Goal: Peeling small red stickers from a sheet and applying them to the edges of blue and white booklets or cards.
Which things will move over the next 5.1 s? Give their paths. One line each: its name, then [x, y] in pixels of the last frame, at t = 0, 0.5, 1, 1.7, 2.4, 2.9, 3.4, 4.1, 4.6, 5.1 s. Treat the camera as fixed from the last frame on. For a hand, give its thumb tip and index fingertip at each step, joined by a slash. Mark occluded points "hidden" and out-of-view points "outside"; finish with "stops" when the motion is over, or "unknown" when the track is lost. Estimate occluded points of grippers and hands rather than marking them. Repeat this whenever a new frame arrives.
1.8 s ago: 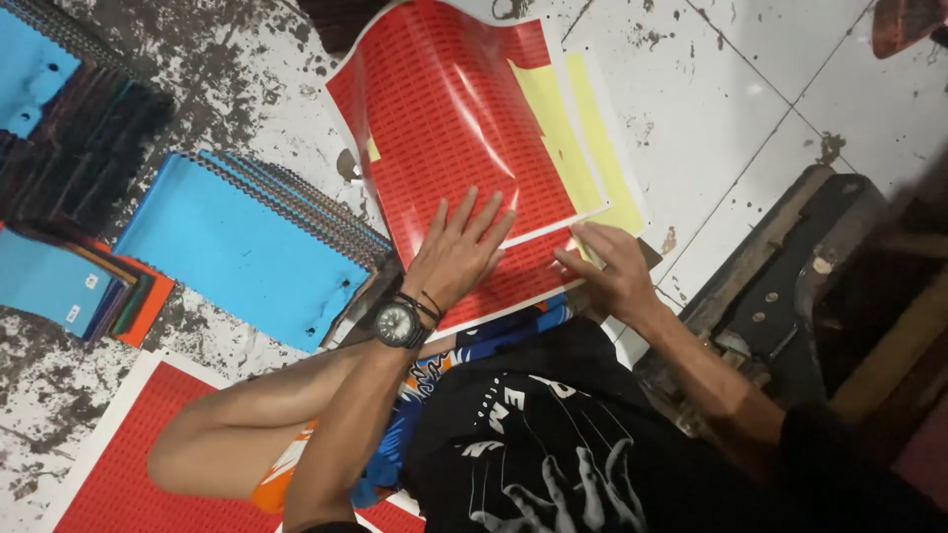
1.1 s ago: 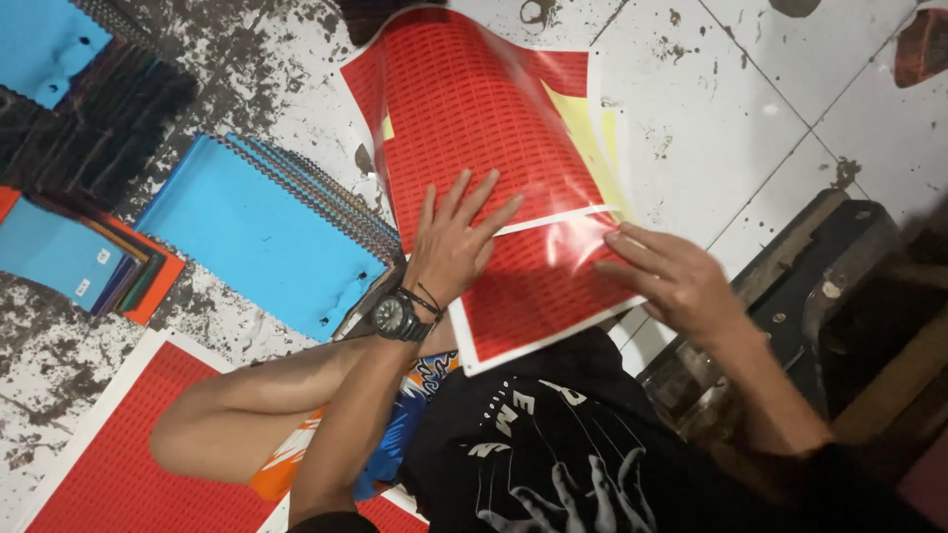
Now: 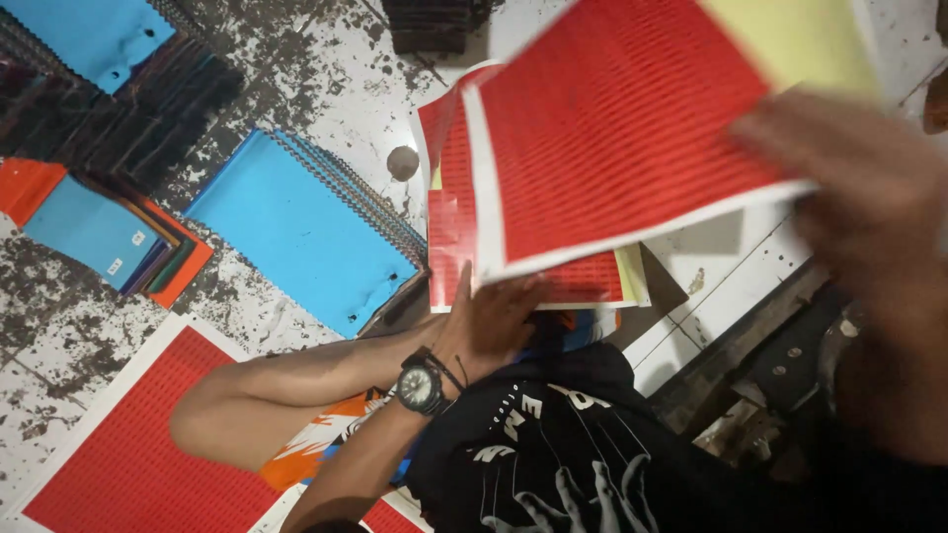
red sticker sheet with wide yellow strip: [652, 111] [516, 150] [517, 151] [528, 141] stops
red sticker sheet with stepped yellow patch: [459, 215] [582, 278] stops
left hand: [534, 329]/[551, 283] [564, 243]/[580, 228] [557, 231]/[571, 192] [574, 260]/[585, 240] [598, 242]/[589, 239] [571, 252]/[600, 216] [570, 252]/[594, 208] [581, 221]/[555, 178] [575, 233]/[579, 170] [569, 231]/[552, 161]
right hand: [780, 197]/[738, 129] [541, 280]/[547, 266] [597, 248]/[597, 237] [579, 258]/[594, 249] [601, 264]/[600, 237] [579, 246]/[592, 235] [584, 241]/[592, 238] [612, 236]/[610, 214] [580, 236]/[587, 232] [594, 234]/[599, 223]

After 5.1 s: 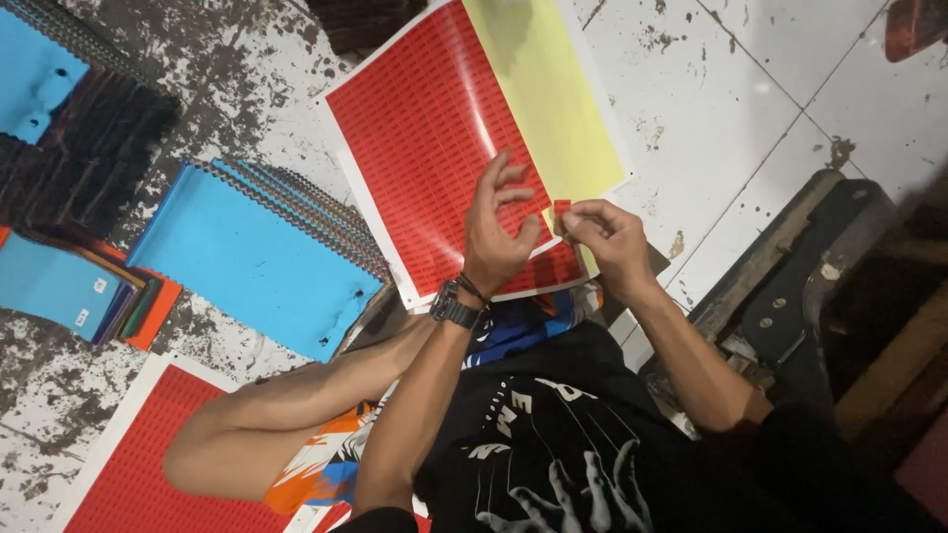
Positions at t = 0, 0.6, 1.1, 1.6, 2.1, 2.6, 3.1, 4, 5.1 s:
small red sticker: hidden hidden hidden hidden [564, 191] [543, 205] hidden hidden [183, 383]
small red sticker: hidden hidden hidden hidden hidden hidden [545, 194] [473, 209] hidden
left hand: [533, 220]/[504, 152] [563, 219]/[504, 157] [552, 215]/[480, 146] [535, 194]/[513, 123] [534, 193]/[511, 117] [542, 155]/[482, 120] [534, 186]/[503, 108] [449, 142]/[393, 107] [98, 363]/[105, 314]
right hand: [560, 219]/[564, 206] [570, 204]/[560, 204] [566, 210]/[563, 211] [543, 212]/[551, 196] [571, 189]/[568, 195] [538, 205]/[555, 190] [537, 206]/[548, 190] [478, 222]/[487, 220] [173, 270]/[180, 265]

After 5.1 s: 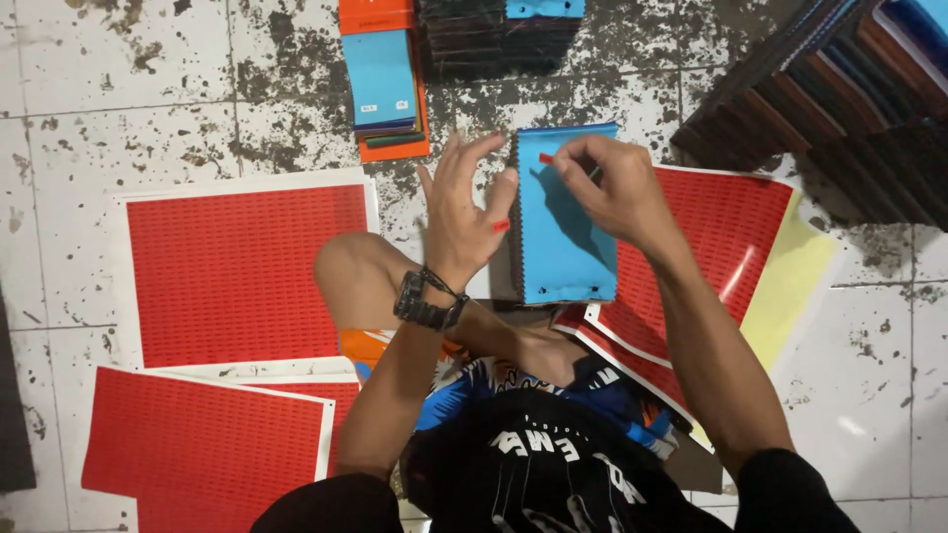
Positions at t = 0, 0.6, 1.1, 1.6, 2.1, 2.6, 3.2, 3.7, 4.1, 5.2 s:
small red sticker: [545, 158] [530, 143] [536, 138] hidden hidden hidden hidden hidden hidden hidden
small red sticker: hidden hidden hidden hidden [529, 158] [530, 146] [537, 139] hidden hidden hidden
small red sticker: hidden hidden hidden hidden hidden hidden hidden hidden [532, 166] [539, 142]
small red sticker: [501, 227] hidden hidden hidden [507, 206] hidden hidden [487, 194] [479, 191] hidden
left hand: [512, 172]/[507, 147] [495, 178]/[519, 154] [496, 164]/[532, 142] [480, 165]/[496, 120] [501, 181]/[520, 116] [478, 174]/[509, 152] [502, 155]/[523, 152] [472, 164]/[486, 119] [497, 164]/[508, 112] [497, 157]/[524, 153]
right hand: [560, 165]/[560, 165] [546, 148]/[543, 151] [552, 144]/[552, 119] [553, 134]/[554, 144] [544, 165]/[539, 157] [543, 148]/[538, 154] [558, 144]/[561, 133] [553, 143]/[555, 148] [553, 184]/[546, 179] [542, 162]/[555, 164]

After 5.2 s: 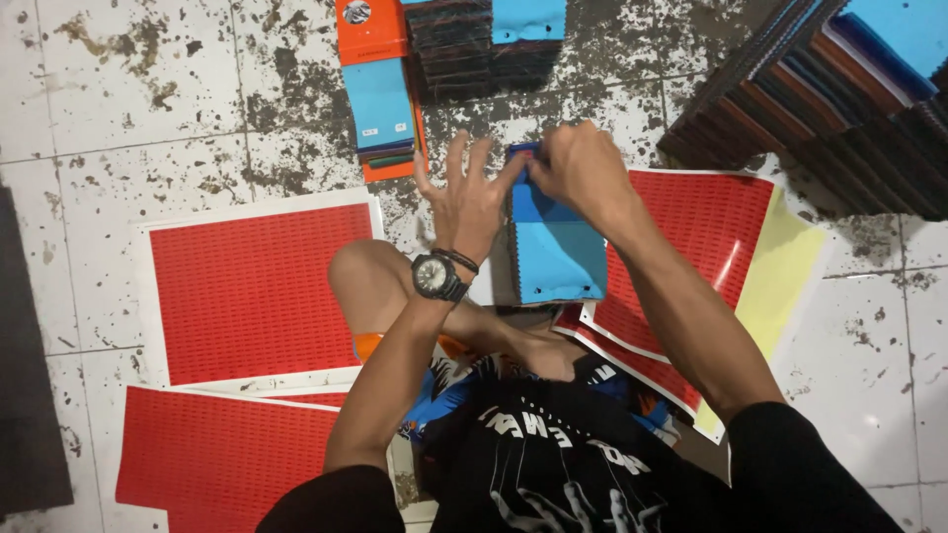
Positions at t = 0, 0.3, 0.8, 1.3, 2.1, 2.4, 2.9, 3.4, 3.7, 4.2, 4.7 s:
small red sticker: hidden hidden [509, 178] [518, 184] [521, 157] [522, 155] [521, 159] hidden hidden hidden hidden
small red sticker: hidden hidden [471, 199] [486, 206] hidden hidden hidden [498, 189] [529, 190] [530, 158] [521, 155]
small red sticker: hidden hidden [469, 230] [482, 235] hidden hidden hidden [496, 217] hidden hidden hidden
left hand: [490, 173]/[515, 168] [488, 172]/[515, 161] [478, 175]/[477, 126] [492, 178]/[494, 132] [477, 189]/[505, 170] [486, 178]/[514, 160] [492, 180]/[512, 158] [506, 137]/[511, 123] [533, 142]/[529, 125] [489, 142]/[495, 135] [495, 180]/[514, 164]
right hand: [533, 175]/[545, 176] [538, 154]/[541, 147] [538, 231]/[535, 210] [531, 197]/[528, 193] [538, 170]/[538, 172] [534, 168]/[536, 171] [545, 156]/[548, 151] [535, 229]/[530, 218] [539, 192]/[535, 195] [546, 170]/[543, 168] [535, 159]/[531, 161]

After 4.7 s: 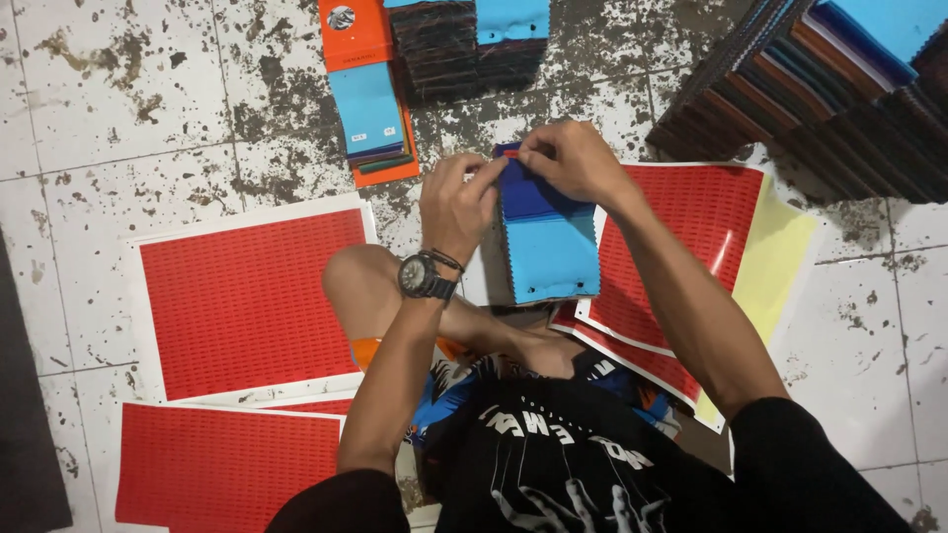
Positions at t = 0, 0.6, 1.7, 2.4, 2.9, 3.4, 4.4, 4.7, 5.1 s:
small red sticker: hidden hidden [517, 192] [510, 153] [515, 153] hidden hidden hidden hidden
left hand: [486, 181]/[504, 164] [482, 178]/[501, 158] [487, 115]/[490, 103] [472, 178]/[491, 172] [479, 171]/[506, 160] [477, 166]/[500, 149] [493, 173]/[511, 164] [505, 179]/[512, 167] [506, 180]/[510, 166]
right hand: [525, 158]/[520, 160] [537, 151]/[538, 148] [530, 196]/[525, 194] [523, 153]/[527, 159] [534, 161]/[541, 146] [540, 150]/[547, 160] [559, 183]/[543, 166] [563, 254]/[553, 252] [558, 324]/[555, 307]

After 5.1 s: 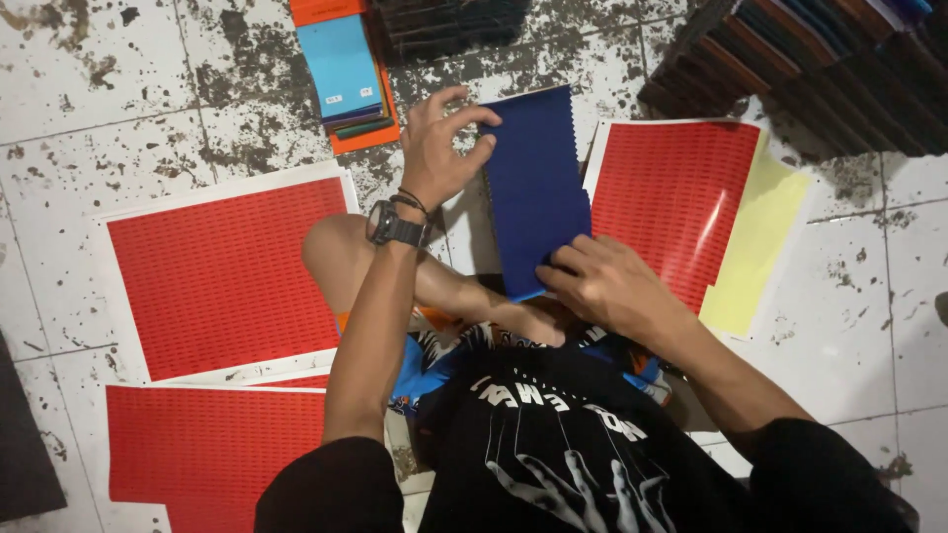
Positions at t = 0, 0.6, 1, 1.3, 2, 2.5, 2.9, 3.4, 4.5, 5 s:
stack of blue fabric swatches: [536, 192] [527, 186] [524, 178] stops
left hand: [492, 137]/[496, 122] [487, 203]/[480, 173] [563, 211]/[537, 167] [710, 298]/[733, 298] [701, 286]/[724, 276] [752, 296]/[748, 270] [723, 278]/[746, 263] [697, 283]/[741, 252] [727, 258]/[773, 188] [749, 250]/[755, 178]
right hand: [550, 288]/[546, 270] [589, 199]/[581, 175] [655, 224]/[686, 175] [729, 292]/[729, 279] [706, 290]/[716, 286] [751, 296]/[741, 293] [704, 281]/[722, 275] [715, 281]/[719, 281] [712, 272]/[720, 272] [743, 278]/[757, 263]

